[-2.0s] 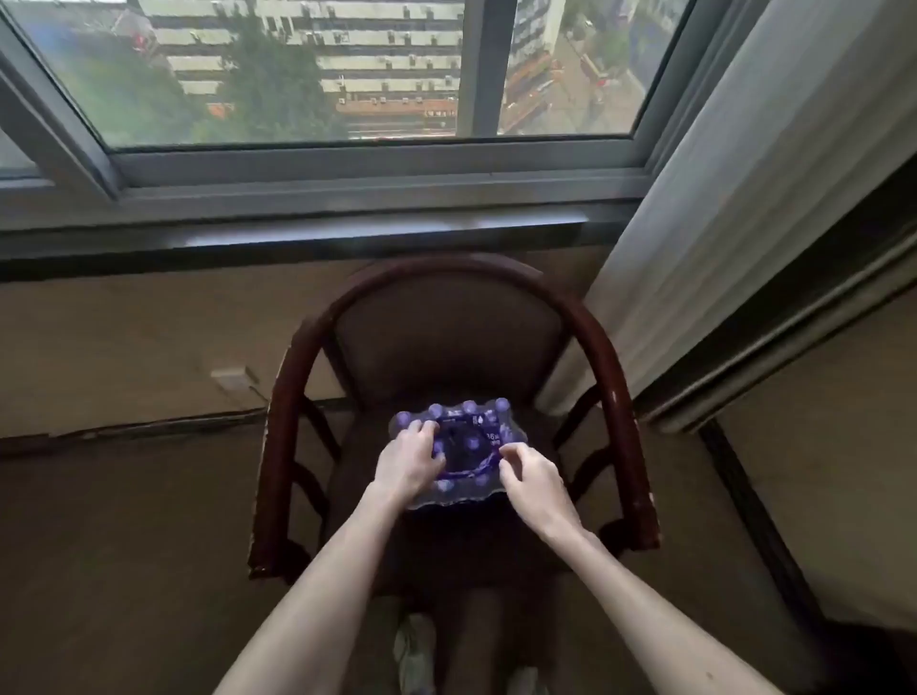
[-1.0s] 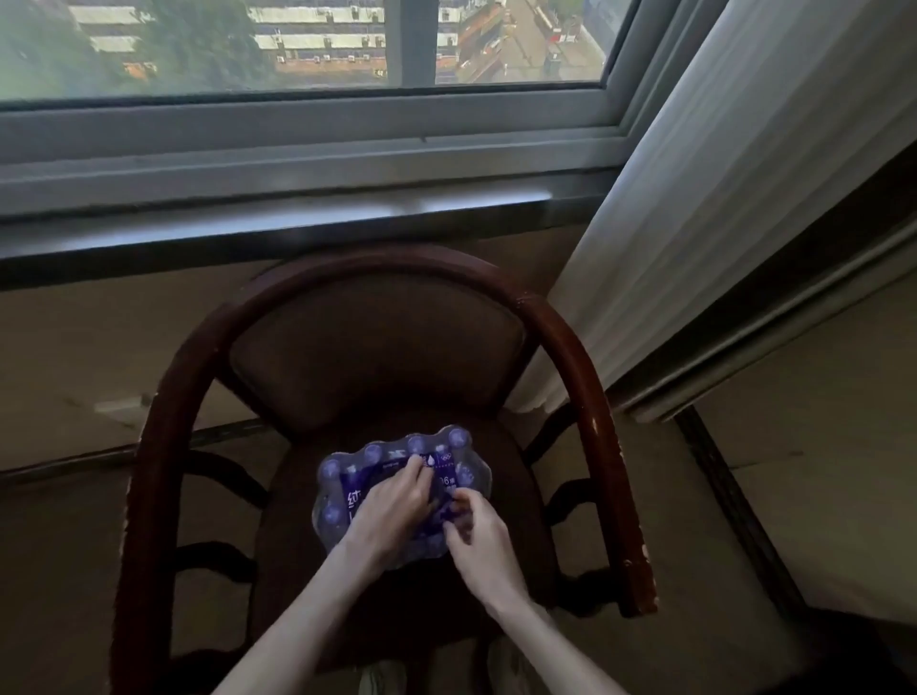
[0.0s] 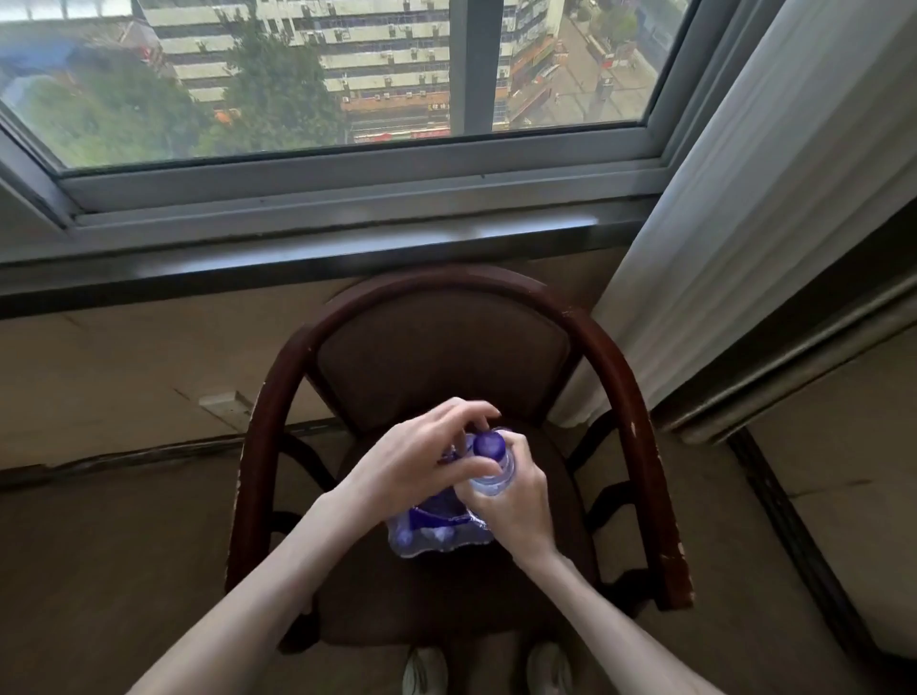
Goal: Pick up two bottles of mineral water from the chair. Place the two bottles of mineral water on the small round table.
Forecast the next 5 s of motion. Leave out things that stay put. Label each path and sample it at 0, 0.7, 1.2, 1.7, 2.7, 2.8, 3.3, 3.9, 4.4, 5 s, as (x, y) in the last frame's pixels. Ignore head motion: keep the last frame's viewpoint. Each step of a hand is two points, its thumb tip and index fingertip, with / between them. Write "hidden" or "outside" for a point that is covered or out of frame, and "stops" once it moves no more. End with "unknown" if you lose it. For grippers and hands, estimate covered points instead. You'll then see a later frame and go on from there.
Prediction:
water bottle with purple cap: (487, 467) (521, 503) (530, 507) (520, 486) (202, 485) (57, 539) hidden hidden hidden hidden
water bottle with purple cap: hidden hidden hidden (424, 449) (23, 607) outside hidden hidden hidden hidden
left hand: (494, 460)/(499, 412) (443, 507)/(437, 468) (439, 513)/(436, 473) (427, 429)/(418, 403) outside outside unknown
right hand: (452, 475)/(483, 440) (487, 497)/(520, 471) (495, 496)/(529, 479) (484, 462)/(524, 450) (71, 490)/(153, 419) outside unknown

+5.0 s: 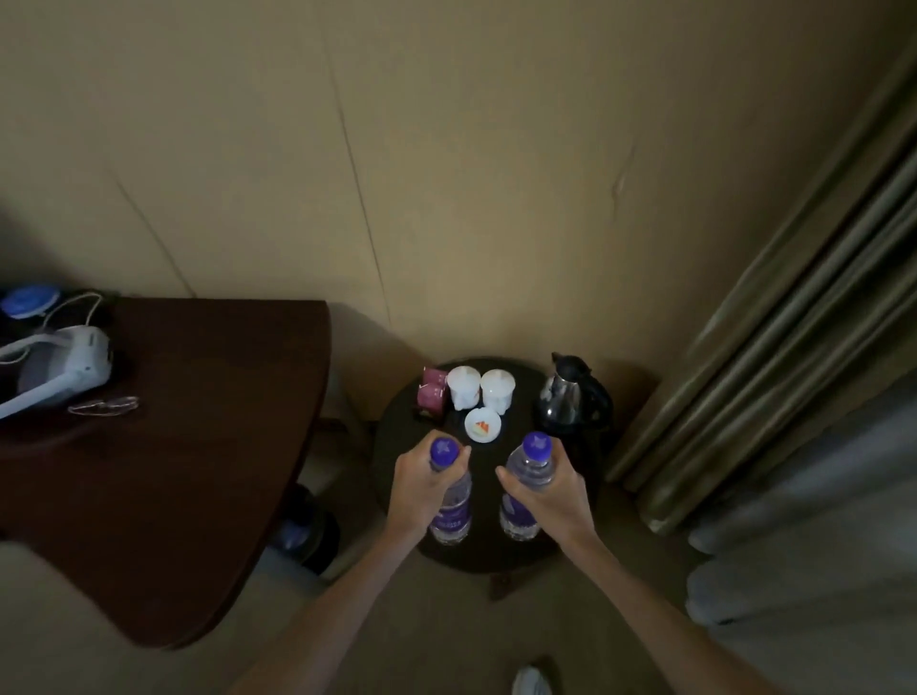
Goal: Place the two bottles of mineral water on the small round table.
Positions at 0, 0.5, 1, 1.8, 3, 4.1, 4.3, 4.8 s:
water bottle with purple cap: (527, 487) (503, 461) (493, 468) (491, 465) (489, 462) (479, 353) (465, 299) (461, 316)
water bottle with purple cap: (450, 492) (459, 460) (452, 457) (455, 462) (458, 462) (446, 354) (435, 299) (436, 319)
left hand: (468, 456)/(462, 453) (474, 446)/(468, 442) (474, 453)/(467, 442) (459, 474)/(461, 440) (471, 468)/(466, 445) (452, 369)/(449, 343) (444, 314)/(440, 290) (446, 334)/(444, 311)
right hand: (496, 479)/(526, 445) (487, 459)/(501, 445) (487, 484)/(498, 453) (495, 477)/(500, 442) (492, 469)/(495, 444) (465, 360)/(473, 341) (452, 304)/(463, 289) (455, 327)/(460, 310)

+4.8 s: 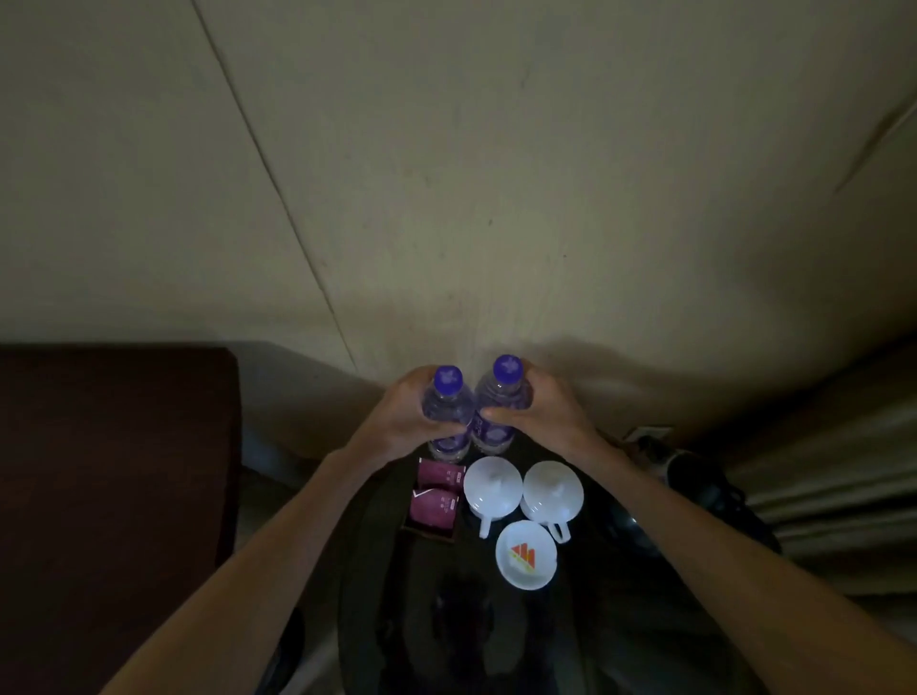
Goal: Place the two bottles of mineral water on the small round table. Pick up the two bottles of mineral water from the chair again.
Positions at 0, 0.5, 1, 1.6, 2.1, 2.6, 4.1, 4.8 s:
water bottle with purple cap: (499, 406) (488, 420) (490, 426) (491, 427) (495, 427) hidden hidden hidden
left hand: (467, 433)/(461, 385) (461, 446)/(451, 399) (452, 448)/(443, 399) (453, 453)/(445, 397) (466, 375)/(452, 329) outside unknown
right hand: (483, 416)/(491, 379) (476, 433)/(480, 407) (484, 442)/(486, 402) (485, 445)/(491, 397) (514, 413)/(541, 356) outside unknown

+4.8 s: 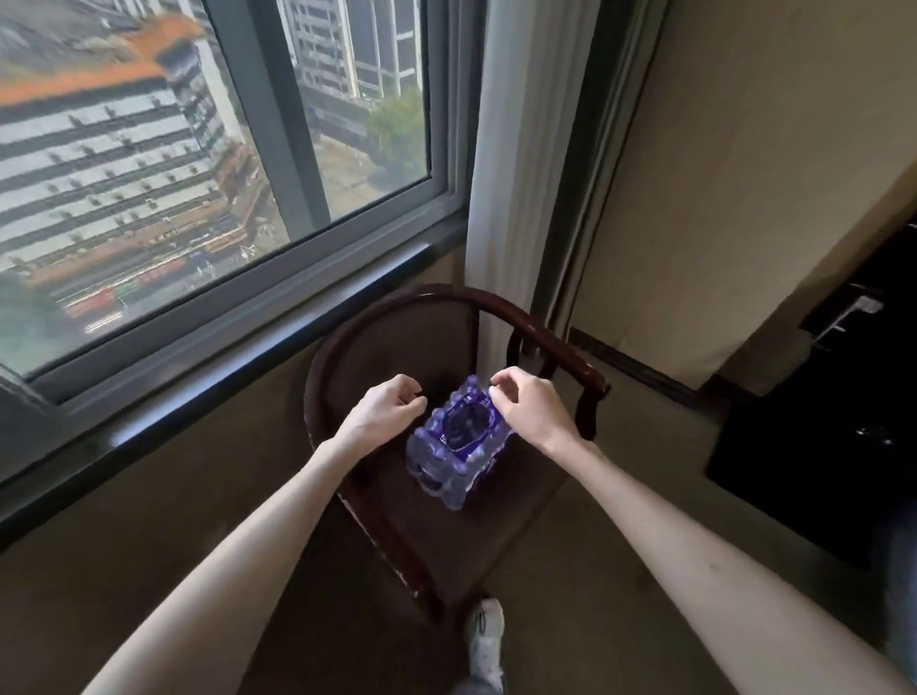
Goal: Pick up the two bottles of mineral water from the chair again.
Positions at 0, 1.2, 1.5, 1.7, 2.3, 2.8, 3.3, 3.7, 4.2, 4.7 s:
water bottle with purple cap: hidden hidden hidden (472, 413) (483, 382) (492, 366) (495, 365) (495, 364) (497, 367) (496, 347)
water bottle with purple cap: hidden hidden hidden hidden hidden hidden hidden hidden (470, 426) (468, 394)
left hand: (422, 402)/(420, 394) (471, 414)/(455, 419) (467, 419)/(464, 415) (474, 413)/(468, 409) (479, 370)/(469, 363) (464, 417)/(451, 423) (479, 419)/(461, 433) (466, 422)/(461, 424) (469, 425)/(463, 425) (481, 389)/(455, 380)
right hand: (493, 389)/(493, 384) (484, 395)/(475, 391) (487, 402)/(478, 398) (490, 411)/(478, 398) (471, 400)/(467, 372) (481, 378)/(484, 353) (485, 375)/(487, 356) (484, 374)/(487, 354) (484, 376)/(489, 358) (480, 358)/(490, 336)

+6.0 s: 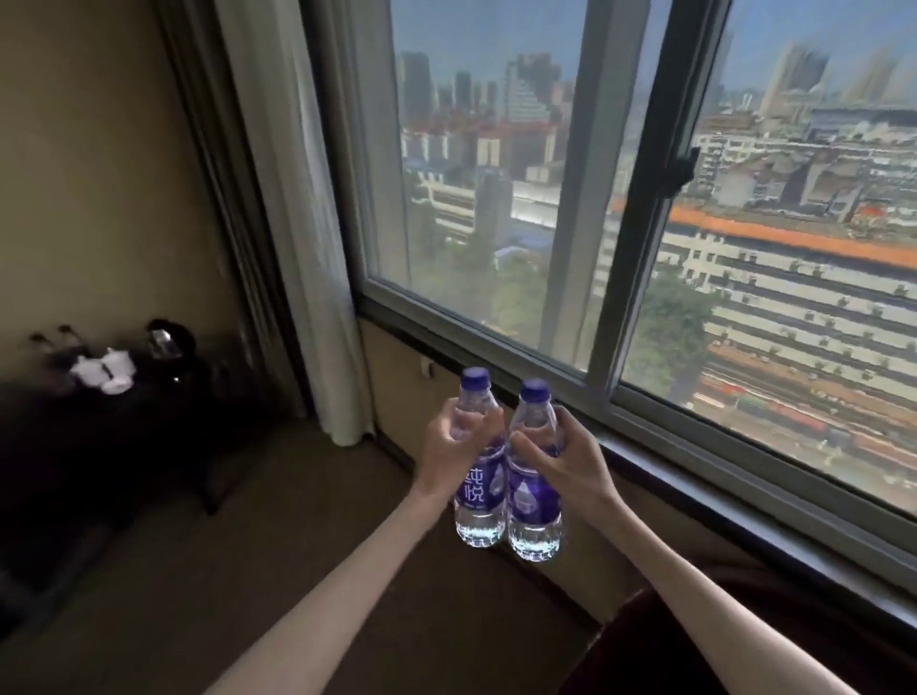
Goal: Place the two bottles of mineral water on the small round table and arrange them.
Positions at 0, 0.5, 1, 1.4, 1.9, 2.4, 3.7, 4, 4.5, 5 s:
water bottle with purple cap: (534, 471) (231, 387) (144, 329) (109, 315) (97, 328) (126, 366) (131, 366) (130, 364) (121, 342) (89, 287)
water bottle with purple cap: (480, 459) (177, 384) (103, 329) (74, 318) (68, 335) (99, 367) (112, 377) (110, 373) (101, 351) (68, 289)
left hand: (507, 418)/(492, 409) (192, 349)/(191, 352) (110, 304)/(106, 312) (79, 300)/(73, 301) (76, 324)/(65, 323) (110, 358)/(97, 356) (120, 377)/(109, 365) (123, 374)/(111, 357) (111, 346)/(102, 340) (78, 286)/(68, 282)
right hand: (511, 438)/(524, 421) (211, 369)/(228, 357) (126, 319)/(135, 308) (93, 310)/(97, 300) (84, 328)/(89, 322) (118, 369)/(119, 362) (128, 370)/(125, 362) (130, 373)/(123, 360) (115, 347)/(112, 340) (80, 288)/(87, 285)

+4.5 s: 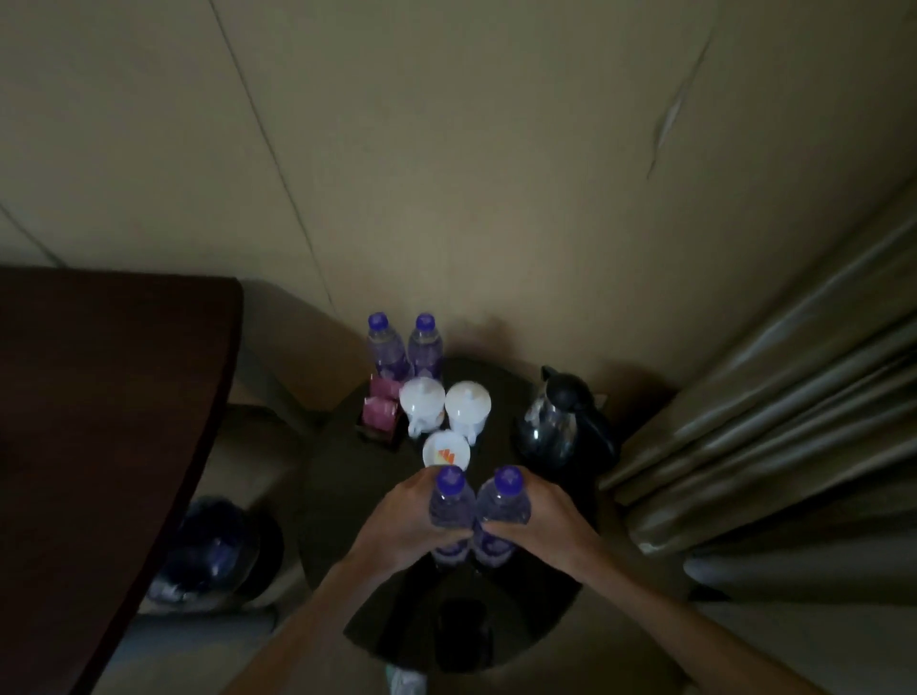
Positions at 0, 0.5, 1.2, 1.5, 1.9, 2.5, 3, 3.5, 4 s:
water bottle with purple cap: (500, 516) (511, 302) (496, 345) (494, 349) (495, 356) stops
water bottle with purple cap: (451, 516) (469, 289) (462, 342) (462, 351) stops
left hand: (476, 535)/(468, 482) (492, 297)/(478, 266) (473, 348)/(459, 321) (474, 358)/(462, 329) (471, 358)/(458, 327) (467, 354)/(461, 328) (462, 356)/(461, 314) (394, 348)/(403, 325) (391, 345)/(397, 324)
right hand: (482, 524)/(485, 492) (492, 305)/(508, 289) (483, 348)/(484, 338) (482, 352)/(485, 338) (486, 361)/(489, 339) (489, 355)/(491, 338) (488, 356)/(494, 321) (486, 352)/(480, 327) (487, 353)/(484, 339)

